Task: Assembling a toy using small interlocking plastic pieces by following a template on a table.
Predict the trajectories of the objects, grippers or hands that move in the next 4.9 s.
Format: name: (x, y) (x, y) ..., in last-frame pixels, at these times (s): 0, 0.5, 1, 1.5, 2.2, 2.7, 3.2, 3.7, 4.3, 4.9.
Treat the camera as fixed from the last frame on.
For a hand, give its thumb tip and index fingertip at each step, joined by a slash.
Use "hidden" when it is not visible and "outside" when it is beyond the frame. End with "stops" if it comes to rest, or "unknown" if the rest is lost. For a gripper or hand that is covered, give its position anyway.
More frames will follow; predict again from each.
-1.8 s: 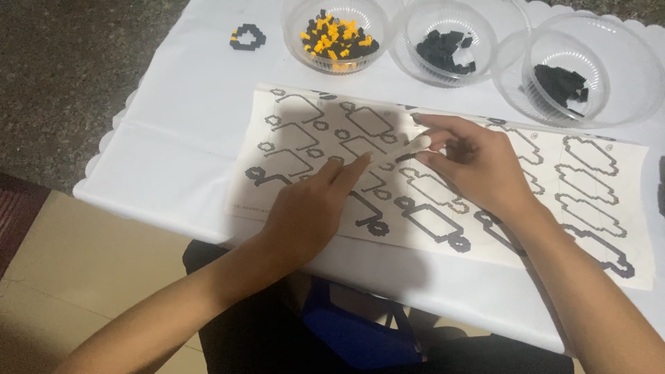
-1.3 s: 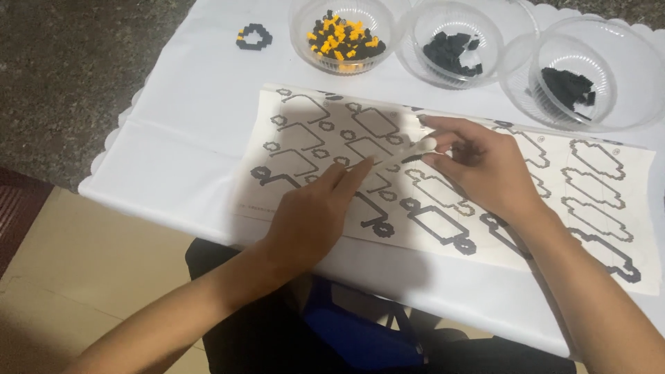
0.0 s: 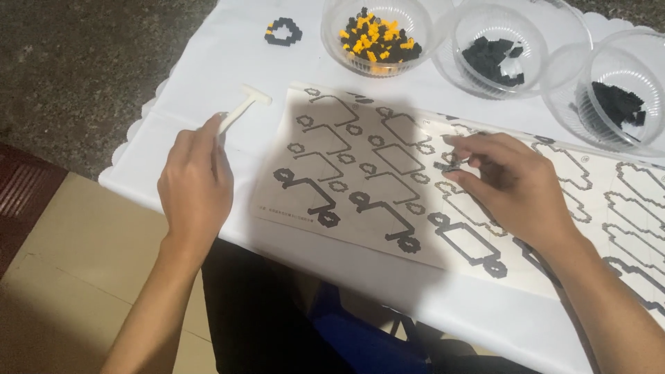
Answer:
black L-shaped brick assembly: (448, 165) (458, 156) (522, 131) outside outside outside outside (518, 118) stops
small black brick: hidden hidden hidden hidden hidden hidden (647, 54) (485, 101) (496, 108) (498, 115)
left hand: (213, 147)/(219, 117) (220, 142)/(225, 118) (475, 138)/(493, 119) (642, 104)/outside (627, 86)/(655, 90) (595, 80)/(621, 90) (638, 64)/outside (483, 97)/(504, 89) (494, 105)/(504, 90) (494, 111)/(504, 97)
right hand: (450, 178)/(450, 143) (470, 166)/(463, 140) (536, 132)/(537, 107) outside outside outside outside (522, 128)/(527, 97) (503, 138)/(525, 96) (505, 136)/(528, 96)

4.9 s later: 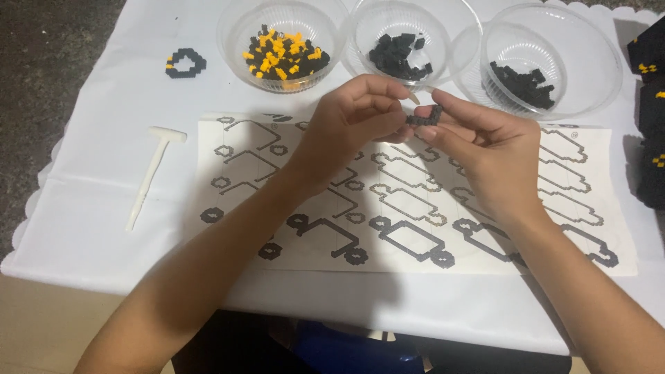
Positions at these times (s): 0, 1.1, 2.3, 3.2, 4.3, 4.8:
small white plastic hammer: (150, 175) (150, 175) (150, 175) (345, 196) (353, 187) (346, 163)
black L-shaped brick assembly: (425, 118) (422, 121) (400, 140) (382, 189) (373, 187) (379, 177)
left hand: (403, 117)/(410, 99) (402, 118)/(406, 114) (372, 139)/(380, 133) (305, 237)/(323, 195) (316, 214)/(331, 180) (307, 205)/(320, 170)
right hand: (423, 136)/(435, 93) (418, 136)/(430, 98) (400, 155)/(399, 133) (383, 187)/(376, 154) (387, 190)/(384, 148) (397, 180)/(387, 130)

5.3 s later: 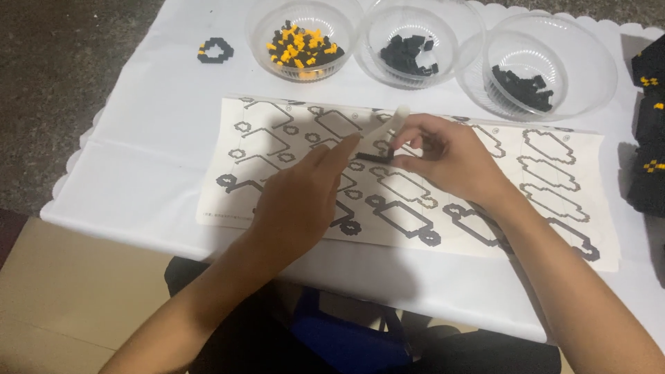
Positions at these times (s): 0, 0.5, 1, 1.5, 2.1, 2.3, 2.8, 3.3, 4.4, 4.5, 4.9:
small white plastic hammer: (376, 133) (366, 163) (349, 152) (368, 163) (383, 145) (356, 137) (348, 136) (353, 125) (187, 139) stops
black L-shaped brick assembly: (377, 158) (372, 159) (376, 161) (375, 158) (383, 158) (376, 157) (378, 158) (380, 161) (411, 112) (405, 114) (398, 115)
left hand: (335, 167)/(353, 136) (331, 189)/(349, 158) (311, 191)/(327, 160) (327, 195)/(347, 160) (338, 181)/(358, 147) (322, 181)/(338, 145) (318, 187)/(330, 153) (316, 167)/(338, 135) (403, 118)/(414, 102) (400, 122)/(409, 99) (394, 124)/(405, 104)
right hand: (395, 166)/(389, 139) (391, 167)/(385, 124) (394, 168)/(390, 127) (390, 167)/(385, 127) (398, 165)/(390, 126) (391, 165)/(386, 123) (392, 165)/(388, 124) (398, 171)/(390, 126) (422, 125)/(442, 80) (421, 127)/(437, 83) (421, 127)/(430, 92)

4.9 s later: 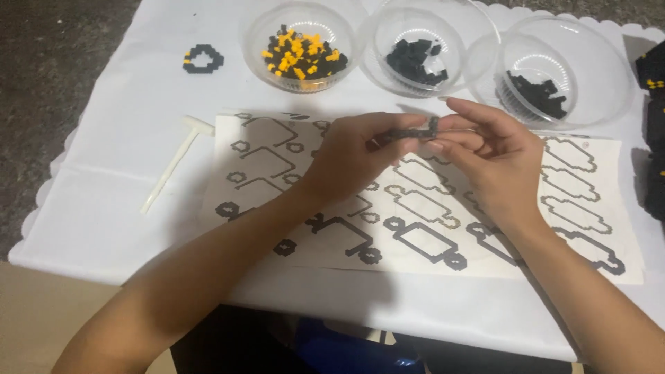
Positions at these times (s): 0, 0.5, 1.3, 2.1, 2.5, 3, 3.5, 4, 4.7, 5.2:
black L-shaped brick assembly: (416, 132) (417, 133) (426, 128) (431, 135) (432, 135) (436, 131) (435, 131) (437, 130) (481, 113) (530, 94)
left hand: (413, 143)/(424, 120) (410, 143)/(422, 122) (403, 133)/(418, 118) (407, 139)/(409, 131) (407, 139)/(396, 144) (415, 137)/(397, 133) (411, 139)/(402, 124) (415, 140)/(405, 120) (429, 100)/(419, 91) (329, 113)/(324, 103)
right hand: (441, 143)/(451, 105) (432, 150)/(443, 111) (435, 141)/(444, 108) (430, 147)/(436, 117) (432, 145)/(437, 119) (437, 142)/(440, 112) (438, 144)/(440, 112) (442, 137)/(442, 108) (505, 104)/(487, 93) (567, 71)/(553, 63)

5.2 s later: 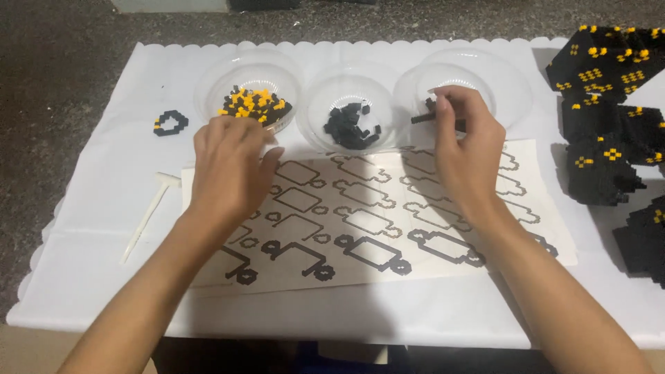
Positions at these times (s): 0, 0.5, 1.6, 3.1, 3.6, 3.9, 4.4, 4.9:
black L-shaped brick assembly: (426, 117) (426, 116) (397, 117) (376, 144) (375, 148) stops
small black brick: hidden hidden (373, 106) (360, 132) (362, 138) (362, 139) stops
clear bowl of yellow and black bricks: (253, 96) (248, 105) (251, 122) stops
left hand: (277, 153)/(272, 145) (305, 130)/(302, 130) (369, 106)/(372, 96) (352, 139)/(356, 125) (351, 142)/(358, 129) (352, 143)/(359, 130) (352, 143)/(358, 132) (355, 146)/(360, 136)
right hand: (445, 97)/(437, 91) (443, 98)/(438, 89) (410, 117)/(410, 91) (382, 147)/(376, 133) (383, 147)/(381, 135) stops

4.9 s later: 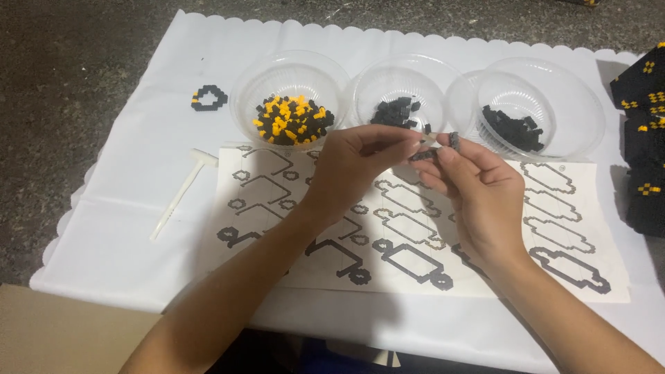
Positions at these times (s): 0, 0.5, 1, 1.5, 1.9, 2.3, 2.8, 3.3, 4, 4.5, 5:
black L-shaped brick assembly: (430, 152) (430, 153) (430, 153) (436, 147) (431, 147) (433, 148) (429, 148) (428, 147) (427, 149) (423, 149) (366, 208)
left hand: (413, 146)/(418, 135) (413, 146)/(419, 140) (415, 148)/(418, 143) (428, 159)/(422, 133) (420, 159)/(414, 131) (419, 156)/(415, 130) (416, 150)/(408, 124) (416, 149)/(409, 124) (415, 152)/(410, 123) (403, 155)/(400, 122) (169, 223)/(141, 199)
right hand: (442, 152)/(438, 138) (443, 154)/(440, 140) (441, 154)/(436, 140) (447, 145)/(438, 136) (440, 149)/(429, 145) (443, 147)/(433, 144) (434, 149)/(429, 146) (436, 147)/(428, 144) (438, 149)/(429, 144) (435, 154)/(430, 138) (372, 210)/(374, 190)

